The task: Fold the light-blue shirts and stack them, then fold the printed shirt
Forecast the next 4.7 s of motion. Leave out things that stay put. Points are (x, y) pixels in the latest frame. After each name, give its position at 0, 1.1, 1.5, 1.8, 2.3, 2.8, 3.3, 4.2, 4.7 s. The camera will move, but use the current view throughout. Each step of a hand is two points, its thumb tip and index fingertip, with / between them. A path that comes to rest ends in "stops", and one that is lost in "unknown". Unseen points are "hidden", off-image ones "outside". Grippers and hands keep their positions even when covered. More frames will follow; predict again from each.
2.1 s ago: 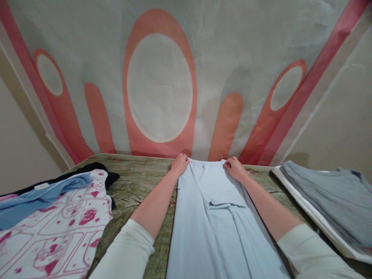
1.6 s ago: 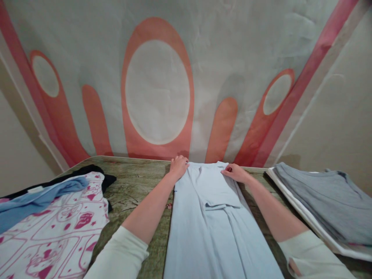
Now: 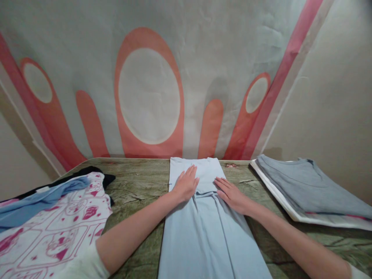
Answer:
light-blue T-shirt: (203, 213) (203, 198) (202, 193) (201, 197) (203, 200) (200, 197) (203, 195) stops
left hand: (198, 179)/(197, 168) (196, 191)/(197, 180) (197, 189)/(196, 178) (192, 202)/(195, 189) (187, 250)/(192, 228) (171, 252)/(173, 222) (180, 232)/(181, 218) (169, 254)/(173, 249) (165, 256)/(168, 253)
right hand: (217, 192)/(213, 181) (207, 193)/(207, 181) (207, 186)/(206, 175) (210, 219)/(206, 198) (227, 236)/(216, 225) (193, 187)/(192, 179) (199, 180)/(197, 174) (195, 187)/(191, 186) (196, 190)/(191, 190)

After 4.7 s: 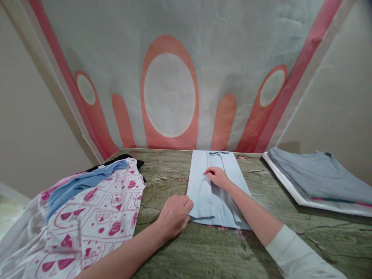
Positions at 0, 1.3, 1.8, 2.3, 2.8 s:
left hand: (186, 214)/(189, 212) (189, 221)/(194, 220) (188, 172)/(187, 178) (188, 169)/(187, 175) (192, 168)/(194, 166)

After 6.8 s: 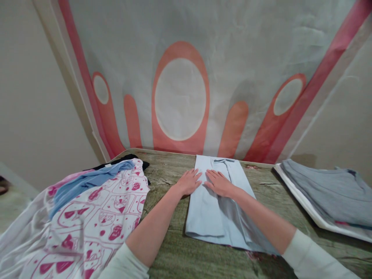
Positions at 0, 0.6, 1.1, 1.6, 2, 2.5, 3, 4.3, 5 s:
light-blue T-shirt: (220, 188) (220, 188) (220, 188) (224, 188) (225, 197) (226, 209) (222, 203) stops
left hand: (202, 182)/(202, 174) (200, 182)/(201, 175) (213, 198)/(215, 188) (217, 213)/(220, 196) (220, 237)/(222, 209) (218, 240)/(219, 212) (215, 207)/(210, 189) (206, 178)/(205, 169) (203, 173)/(200, 165)
right hand: (205, 183)/(205, 173) (209, 210)/(208, 189) (226, 201)/(218, 189) unknown

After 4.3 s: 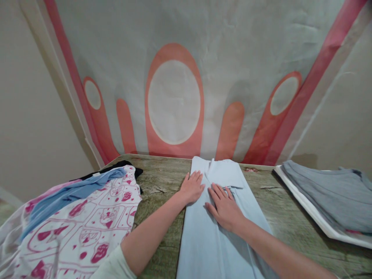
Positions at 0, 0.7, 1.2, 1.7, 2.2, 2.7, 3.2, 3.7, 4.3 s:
left hand: (203, 184)/(202, 174) (200, 179)/(196, 170) (192, 175)/(191, 168) (207, 183)/(207, 175) unknown
right hand: (208, 204)/(209, 189) (208, 202)/(209, 190) (215, 194)/(213, 185) (241, 175)/(240, 171) (235, 169)/(238, 165) (237, 174)/(235, 172) (237, 189)/(236, 190) (244, 179)/(238, 175) (245, 178)/(241, 173)

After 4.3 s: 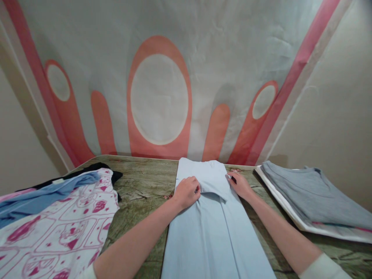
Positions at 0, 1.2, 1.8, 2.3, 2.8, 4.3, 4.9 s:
light-blue T-shirt: (207, 215) (207, 213) (206, 210) (206, 209) (206, 208) (215, 241) (215, 241)
left hand: (199, 191)/(199, 191) (200, 191)/(202, 183) (201, 192)/(202, 183) (202, 192)/(203, 183) (203, 194)/(204, 183) (202, 195)/(203, 183) (190, 249)/(195, 224)
right hand: (230, 180)/(226, 175) (230, 171)/(228, 173) (221, 167)/(219, 166) (204, 165)/(203, 164) (204, 164)/(202, 162) (212, 183)/(211, 176) outside/(232, 252)

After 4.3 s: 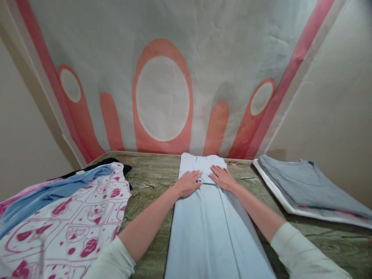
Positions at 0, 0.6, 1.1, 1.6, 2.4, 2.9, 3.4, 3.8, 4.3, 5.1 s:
light-blue T-shirt: (209, 205) (209, 205) (209, 205) (209, 220) (215, 243) (213, 229) (214, 225) (212, 212) (216, 203) (212, 205)
left hand: (202, 184)/(203, 174) (192, 224)/(196, 207) outside outside outside (182, 267)/(191, 274) (191, 231)/(195, 211) (200, 194)/(197, 180) unknown
right hand: (212, 174)/(211, 168) (240, 256)/(226, 226) outside outside outside outside (268, 272)/(242, 245) (226, 196)/(223, 183) (224, 182)/(224, 173) (272, 240)/(264, 234)

